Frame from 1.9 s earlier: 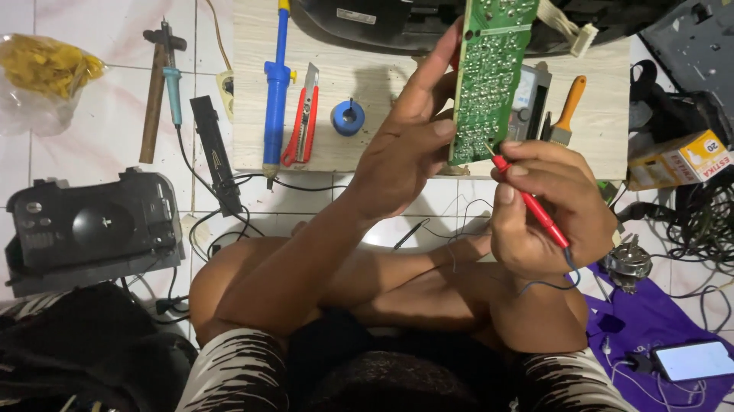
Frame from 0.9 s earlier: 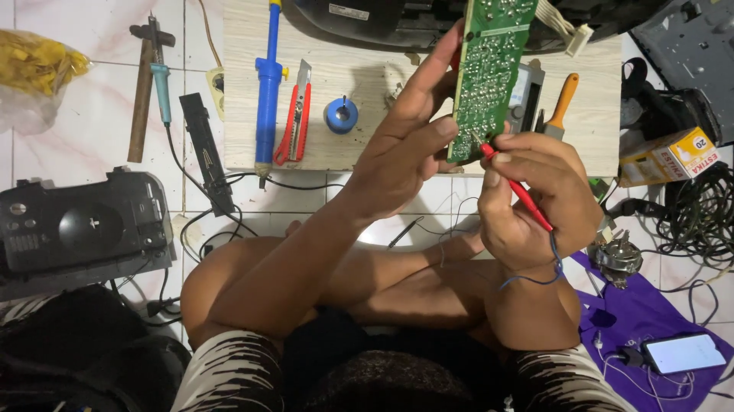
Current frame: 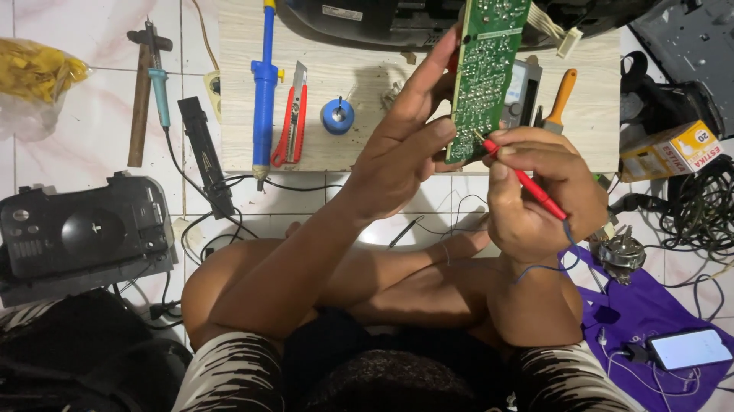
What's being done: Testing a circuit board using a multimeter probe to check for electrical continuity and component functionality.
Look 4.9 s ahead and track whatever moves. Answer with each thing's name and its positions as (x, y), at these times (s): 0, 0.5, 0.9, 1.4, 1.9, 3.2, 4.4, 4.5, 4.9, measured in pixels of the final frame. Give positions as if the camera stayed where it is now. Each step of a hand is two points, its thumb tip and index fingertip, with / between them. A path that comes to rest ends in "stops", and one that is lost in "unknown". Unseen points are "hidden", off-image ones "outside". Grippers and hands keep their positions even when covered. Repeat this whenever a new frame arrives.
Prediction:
red multimeter probe: (525, 181) (522, 180) (525, 179) (516, 178) (525, 177) (532, 177) (515, 183) (514, 183) (508, 181)
right hand: (502, 155)/(509, 161) (496, 156)/(504, 156) (499, 154)/(507, 157) (493, 149)/(500, 154) (496, 152)/(505, 156) (503, 154)/(509, 156) (490, 159)/(496, 160) (487, 159)/(495, 160) (483, 154)/(491, 159)

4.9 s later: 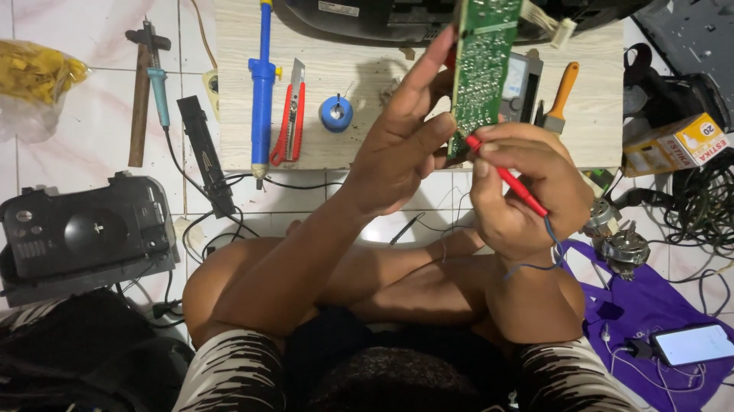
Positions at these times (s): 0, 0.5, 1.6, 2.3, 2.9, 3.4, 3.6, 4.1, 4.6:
red multimeter probe: (507, 177) (502, 180) (499, 176) (523, 167) (524, 163) (522, 164) (516, 167) (520, 168) (539, 168)
right hand: (482, 150)/(490, 155) (479, 153)/(483, 157) (475, 148)/(480, 154) (496, 145)/(502, 147) (497, 141)/(502, 146) (491, 145)/(496, 147) (488, 145)/(493, 150) (489, 145)/(495, 149) (512, 145)/(517, 148)

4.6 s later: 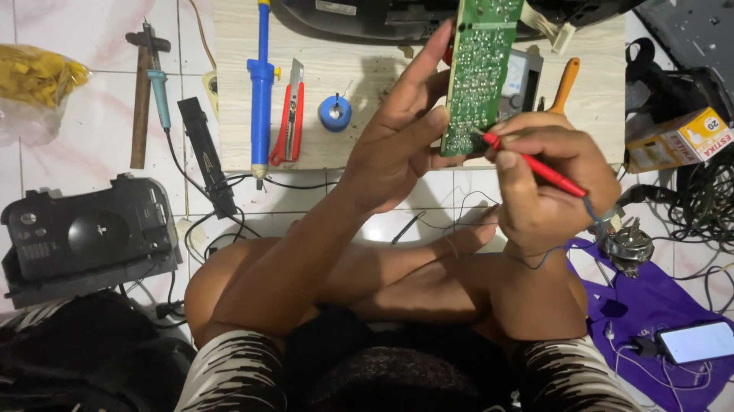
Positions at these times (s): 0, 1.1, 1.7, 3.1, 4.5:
red multimeter probe: (536, 166) (552, 165) (542, 161) (549, 160) (521, 169)
right hand: (508, 143)/(513, 146) (521, 141)/(532, 144) (509, 139)/(515, 144) (519, 139)/(525, 143) (497, 138)/(502, 146)

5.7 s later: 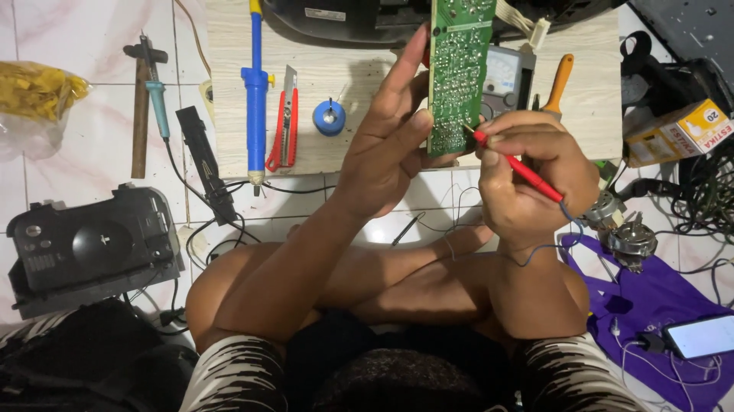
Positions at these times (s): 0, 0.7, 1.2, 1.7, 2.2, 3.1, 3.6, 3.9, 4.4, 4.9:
red multimeter probe: (518, 167) (533, 158) (544, 154) (509, 167) (508, 166) (506, 168) (527, 162) (530, 160) (537, 158) (550, 161)
right hand: (495, 139)/(499, 144) (501, 136)/(508, 140) (515, 131)/(524, 137) (485, 139)/(492, 144) (486, 138)/(489, 143) (487, 137)/(488, 143) (503, 138)/(508, 143) (501, 135)/(509, 140) (506, 134)/(515, 142) (520, 137)/(532, 142)

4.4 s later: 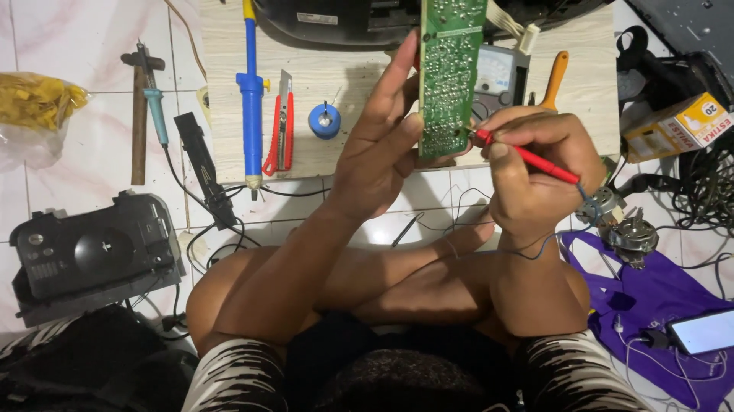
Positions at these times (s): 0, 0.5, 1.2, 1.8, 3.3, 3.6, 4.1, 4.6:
green and brown circuit board: (450, 65) (447, 66) (462, 78) (464, 78) (475, 92) (480, 92) (480, 111) (467, 112)
red multimeter probe: (528, 157) (541, 159) (521, 164) (523, 158) (594, 94) (592, 95) (543, 79) (512, 80)
left hand: (422, 117)/(410, 41) (418, 116)/(409, 39) (424, 126)/(425, 56) (429, 127)/(428, 57) (434, 130)/(421, 96) (442, 134)/(435, 110) (455, 136)/(459, 122) (443, 121)/(449, 118)
right hand: (496, 133)/(506, 142) (510, 137)/(523, 141) (501, 138)/(508, 144) (501, 132)/(510, 137) (545, 94)/(587, 64) (541, 94)/(581, 62) (499, 69)/(517, 53) (476, 72)/(488, 63)

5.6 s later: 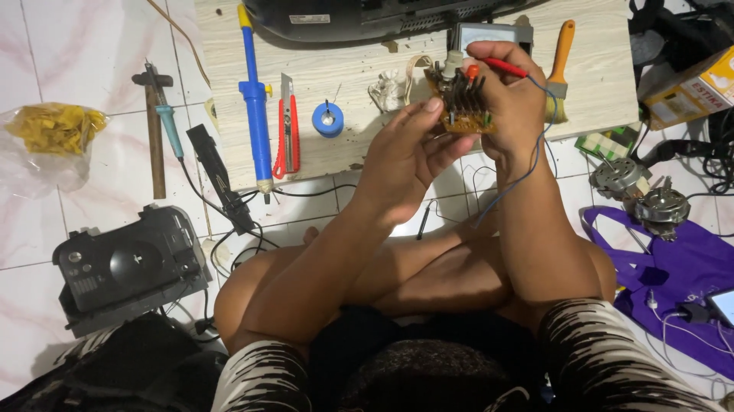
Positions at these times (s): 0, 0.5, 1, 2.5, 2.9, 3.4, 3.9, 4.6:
green and brown circuit board: (461, 96) (492, 103) (503, 104) (447, 88) (448, 86) (461, 83) (477, 92) (418, 95)
red multimeter probe: (501, 65) (591, 67) (615, 69) (606, 82) (602, 82) (592, 79) (586, 77) (558, 90)
left hand: (439, 105)/(449, 107) (465, 129)/(461, 110) (469, 135)/(467, 109) (430, 125)/(401, 71) (421, 120)/(408, 84) (418, 112)/(422, 95) (429, 115)/(445, 111) (411, 114)/(360, 46)
right hand: (468, 60)/(475, 52) (535, 45)/(561, 35) (550, 43)/(592, 37) (533, 82)/(579, 66) (527, 83)/(575, 67) (521, 95)/(565, 56) (530, 81)/(552, 51) (524, 70)/(504, 62)

